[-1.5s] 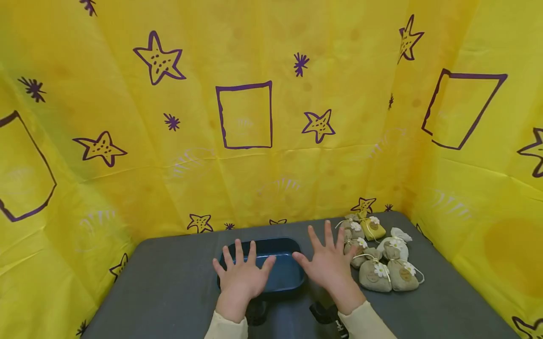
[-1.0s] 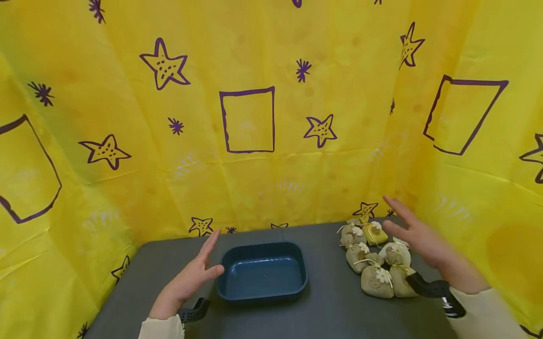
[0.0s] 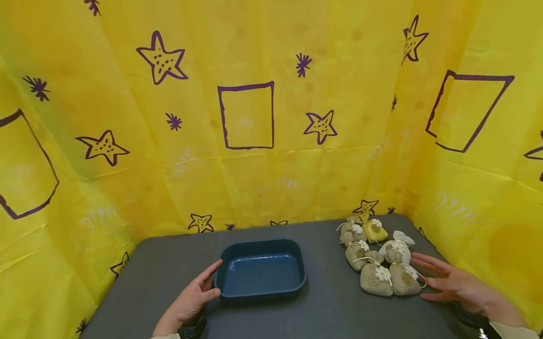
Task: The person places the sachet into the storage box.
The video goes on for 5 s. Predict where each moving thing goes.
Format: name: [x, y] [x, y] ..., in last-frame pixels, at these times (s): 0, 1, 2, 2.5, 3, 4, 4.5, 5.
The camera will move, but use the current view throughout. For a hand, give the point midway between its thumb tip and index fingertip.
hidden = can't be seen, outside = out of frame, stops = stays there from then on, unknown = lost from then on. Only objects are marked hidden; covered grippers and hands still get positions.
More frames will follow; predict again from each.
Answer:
beige sachet with white flower: [405, 280] [403, 281] [404, 282] [413, 263] [404, 248] [317, 221] [274, 232] [251, 251]
right hand: [418, 268] [401, 278] [403, 279] [421, 263] [409, 245] [316, 216] [272, 229] [245, 249]

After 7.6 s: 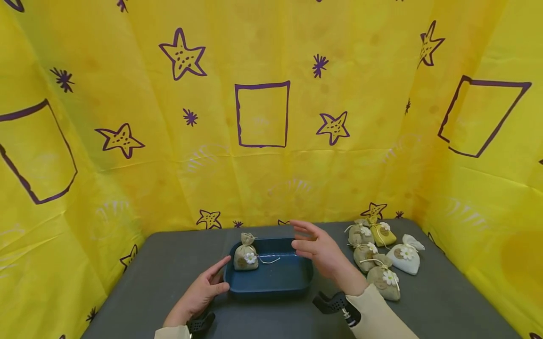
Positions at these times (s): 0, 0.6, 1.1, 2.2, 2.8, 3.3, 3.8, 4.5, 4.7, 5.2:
beige sachet with white flower: [384, 282] [384, 282] [384, 282] [384, 282] [384, 282] [379, 282] [372, 285] [374, 280] [374, 278] [373, 275]
right hand: [289, 234] [353, 236] [392, 247] [393, 264] [386, 273] [376, 279] [369, 276] [372, 273] stops

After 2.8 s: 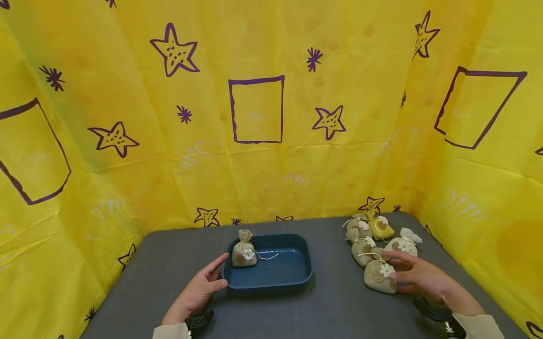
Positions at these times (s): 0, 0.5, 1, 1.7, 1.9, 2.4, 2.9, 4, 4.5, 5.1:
beige sachet with white flower: [379, 275] [374, 276] [368, 278] [370, 274] [370, 272] [369, 270] [368, 268] [293, 225] [271, 243] [267, 247]
right hand: [383, 267] [374, 273] [367, 271] [370, 268] [370, 266] [370, 264] [369, 263] [293, 221] [266, 240] [261, 246]

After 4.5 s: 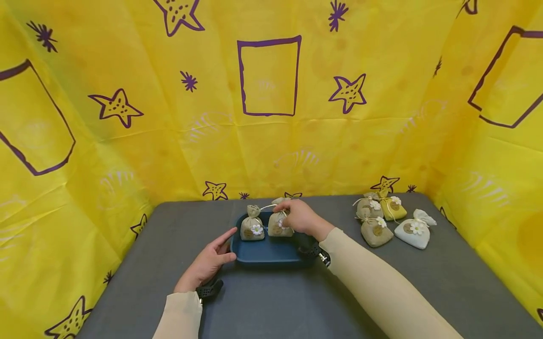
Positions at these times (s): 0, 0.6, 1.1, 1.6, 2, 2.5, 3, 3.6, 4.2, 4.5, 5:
beige sachet with white flower: [376, 232] [376, 232] [376, 232] [376, 232] [376, 232] [376, 232] [374, 233] [372, 242] [371, 244] stops
right hand: [275, 220] [269, 226] [279, 215] [336, 205] [372, 213] [374, 222] [371, 225] [370, 235] [367, 240] stops

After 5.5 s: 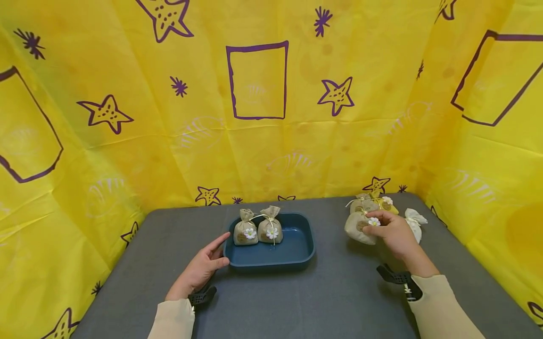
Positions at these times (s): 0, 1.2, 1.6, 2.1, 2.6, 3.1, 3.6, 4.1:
beige sachet with white flower: [361, 226] [312, 223] [298, 224] [296, 226] [293, 232] stops
right hand: [362, 223] [312, 221] [298, 224] [295, 226] [294, 225] [300, 224] [340, 219] [396, 218]

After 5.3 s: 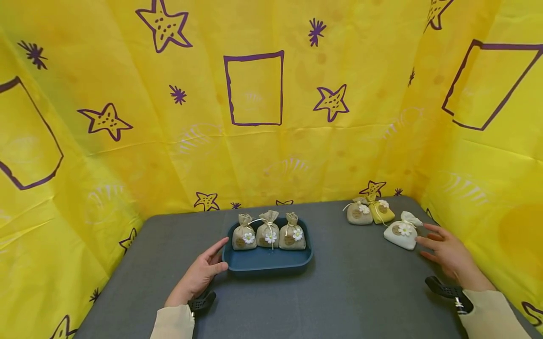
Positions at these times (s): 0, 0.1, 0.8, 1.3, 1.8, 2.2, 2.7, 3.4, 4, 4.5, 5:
white sachet with flower: [401, 234] [401, 234] [400, 233] [400, 234] [398, 238] [396, 240] [391, 244] [372, 255] [350, 243] [319, 234] [277, 243]
right hand: [418, 232] [415, 233] [404, 232] [403, 234] [399, 237] [397, 239] [392, 244] [371, 254] [352, 243] [325, 234] [282, 240]

